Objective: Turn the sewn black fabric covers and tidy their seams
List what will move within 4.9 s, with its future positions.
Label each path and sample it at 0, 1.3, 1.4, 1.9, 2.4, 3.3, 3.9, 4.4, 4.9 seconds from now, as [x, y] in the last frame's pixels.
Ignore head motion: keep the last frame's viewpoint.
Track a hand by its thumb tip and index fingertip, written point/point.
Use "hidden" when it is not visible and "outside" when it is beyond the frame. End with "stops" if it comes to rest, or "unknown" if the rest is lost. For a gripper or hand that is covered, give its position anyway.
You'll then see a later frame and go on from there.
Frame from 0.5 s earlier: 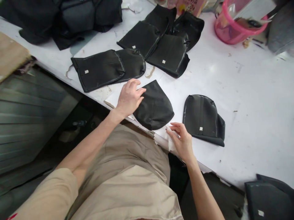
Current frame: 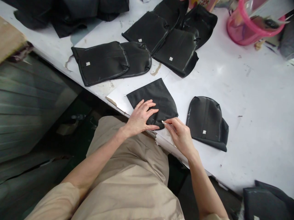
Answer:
crumpled white rag: [164, 123] [184, 132] [186, 132] [187, 131] [187, 132] [184, 128] [177, 124] [183, 130] [186, 134]
right hand: [167, 125]/[164, 125] [159, 125]/[157, 126] [161, 125]/[159, 127] [161, 125]/[159, 127] [162, 124]/[159, 126] [159, 124]/[158, 126] [155, 119]/[153, 121] [158, 124]/[155, 122] [160, 127]/[159, 127]

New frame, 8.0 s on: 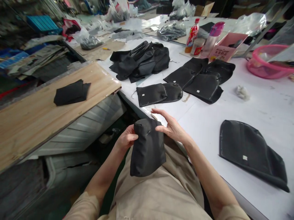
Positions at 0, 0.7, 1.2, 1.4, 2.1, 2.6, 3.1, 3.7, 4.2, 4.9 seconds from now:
black fabric cover: [148, 147] [164, 151] [166, 156] [167, 157] [168, 158] stops
left hand: [139, 136]/[145, 130] [155, 145]/[155, 143] [160, 148]/[161, 144] [160, 150]/[161, 146] [160, 152]/[161, 148] [161, 152]/[161, 149] [161, 152]/[163, 148] [162, 152]/[163, 149] [162, 152]/[163, 149] [165, 151]/[166, 147]
right hand: [154, 130]/[152, 111] [160, 138]/[159, 139] [162, 141]/[161, 143] [162, 142]/[161, 143] [164, 143]/[162, 144] [164, 144]/[162, 145] [164, 143]/[162, 145] [162, 143]/[162, 147] [163, 143]/[164, 147] [163, 143]/[165, 147]

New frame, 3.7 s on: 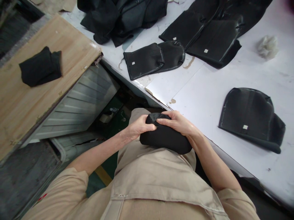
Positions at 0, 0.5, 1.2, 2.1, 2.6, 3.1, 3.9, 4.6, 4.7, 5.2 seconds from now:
right hand: [157, 120]/[158, 123] [157, 120]/[160, 123] [158, 120]/[160, 123] [161, 118]/[161, 122] [162, 127]/[159, 125] [163, 128]/[162, 127] stops

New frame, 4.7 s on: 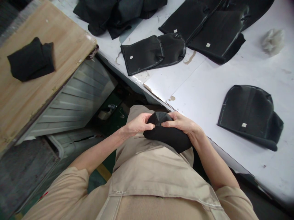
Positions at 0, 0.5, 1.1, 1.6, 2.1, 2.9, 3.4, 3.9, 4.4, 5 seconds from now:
left hand: [157, 129]/[161, 123] [157, 128]/[162, 123] [159, 128]/[162, 123] [159, 127]/[160, 124] [158, 129]/[162, 123] [159, 126]/[161, 123] stops
right hand: [162, 126]/[161, 125] [162, 125]/[160, 124] [162, 125]/[159, 123] [163, 124]/[159, 122] [163, 124]/[161, 123] [163, 122]/[159, 121] [161, 120]/[159, 121] stops

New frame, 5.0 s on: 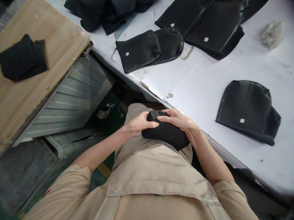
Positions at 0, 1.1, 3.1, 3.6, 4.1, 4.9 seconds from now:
black fabric cover: [165, 131] [165, 117] [134, 118] [133, 117] [128, 121] [73, 120]
left hand: [159, 125]/[159, 122] [133, 100]/[135, 95] [121, 96]/[127, 95] [109, 96]/[122, 96] [114, 111]/[121, 109] [88, 101]/[98, 101]
right hand: [157, 118]/[156, 121] [167, 94]/[164, 105] [157, 83]/[155, 95] [156, 97]/[153, 105] [155, 97]/[154, 107] [145, 111]/[150, 116]

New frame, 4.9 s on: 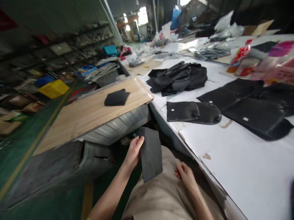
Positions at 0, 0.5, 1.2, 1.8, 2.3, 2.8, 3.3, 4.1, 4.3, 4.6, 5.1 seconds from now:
black fabric cover: [151, 153] [136, 104] stops
black fabric cover with white label: outside outside outside [286, 212] [233, 194] [230, 185] [224, 177] [232, 186] [245, 196] [245, 191] [223, 189]
left hand: [143, 136]/[146, 137] [136, 115]/[138, 117] [206, 190]/[200, 192] [215, 176]/[214, 170] [190, 166]/[193, 161] [180, 153]/[181, 148] [181, 152]/[182, 151] [187, 158]/[191, 146] [194, 167]/[198, 150] [176, 169]/[178, 164] [193, 159]/[193, 152]
right hand: [176, 161]/[178, 168] [180, 164]/[181, 172] outside [252, 201]/[251, 194] [252, 182]/[249, 177] [255, 185]/[239, 184] [256, 193]/[229, 183] [229, 194]/[224, 184] [252, 204]/[248, 192] [287, 217]/[286, 205] [227, 185]/[225, 177]

